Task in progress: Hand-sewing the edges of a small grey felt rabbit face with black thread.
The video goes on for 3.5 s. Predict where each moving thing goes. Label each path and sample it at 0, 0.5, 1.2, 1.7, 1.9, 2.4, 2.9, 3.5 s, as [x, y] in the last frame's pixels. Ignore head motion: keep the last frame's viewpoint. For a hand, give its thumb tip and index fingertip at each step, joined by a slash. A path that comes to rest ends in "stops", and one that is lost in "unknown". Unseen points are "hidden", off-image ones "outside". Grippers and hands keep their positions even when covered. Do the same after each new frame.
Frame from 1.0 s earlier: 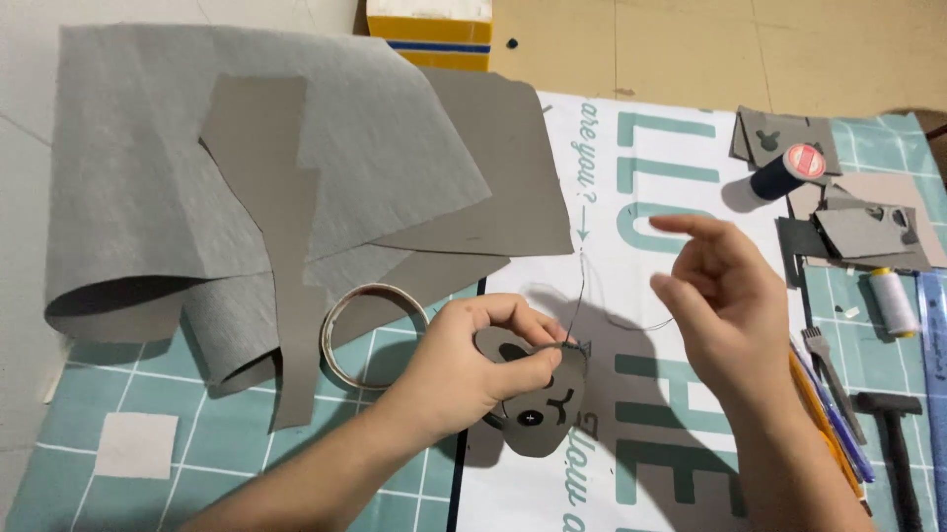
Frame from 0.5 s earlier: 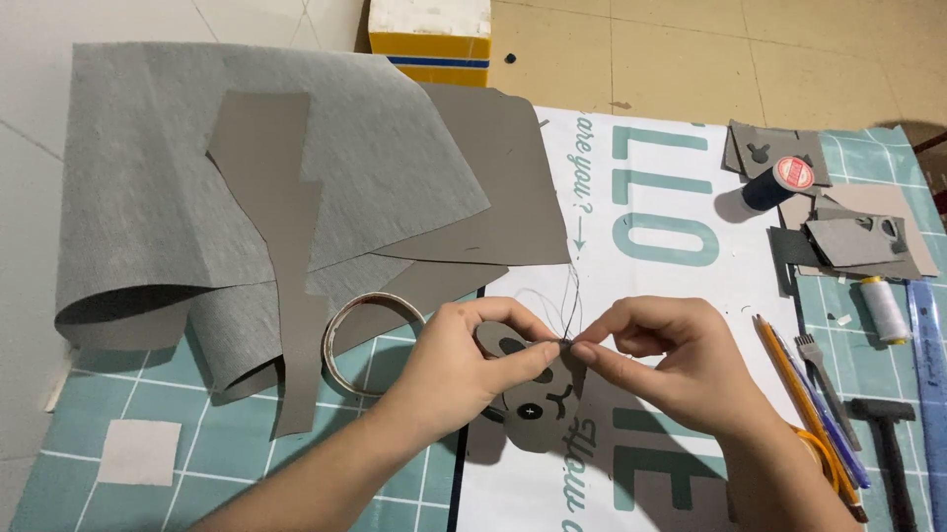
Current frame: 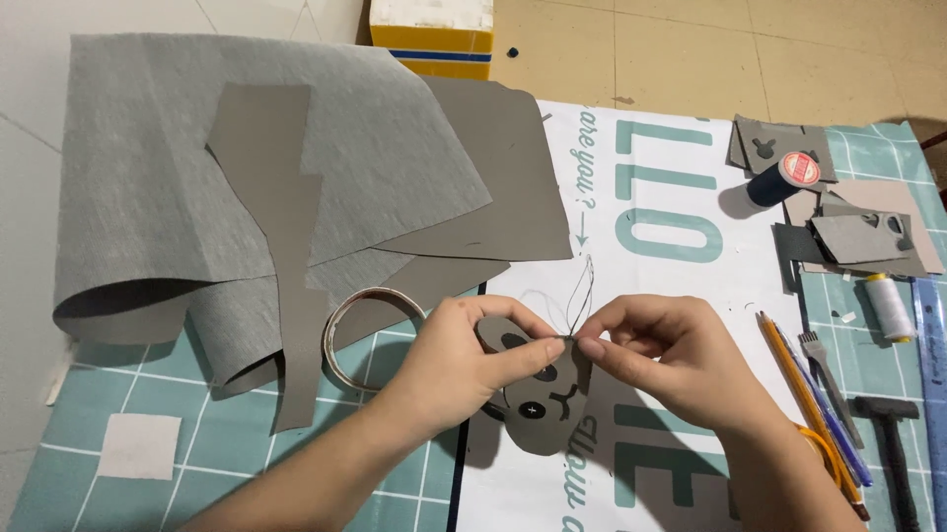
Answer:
grey felt rabbit face: [537, 387] [535, 389] [535, 385] [539, 377] [578, 353] [570, 354] [578, 357] [556, 378]
needle with black thread: [579, 303] [576, 306] [646, 371] [571, 326] [591, 313] [625, 329] [610, 347] [590, 323]
left hand: [560, 347]/[553, 338] [556, 366]/[551, 355] [564, 365]/[563, 366] [573, 379]/[572, 377] [550, 331]/[562, 343] [558, 363]/[571, 378] [557, 368]/[573, 387] [583, 386]/[570, 349]
right hand: [589, 359]/[582, 352] [587, 362]/[584, 353] [715, 265]/[634, 302] [598, 340]/[580, 330] [618, 334]/[596, 353] [669, 374]/[637, 384] [666, 399]/[637, 394] [622, 372]/[596, 399]

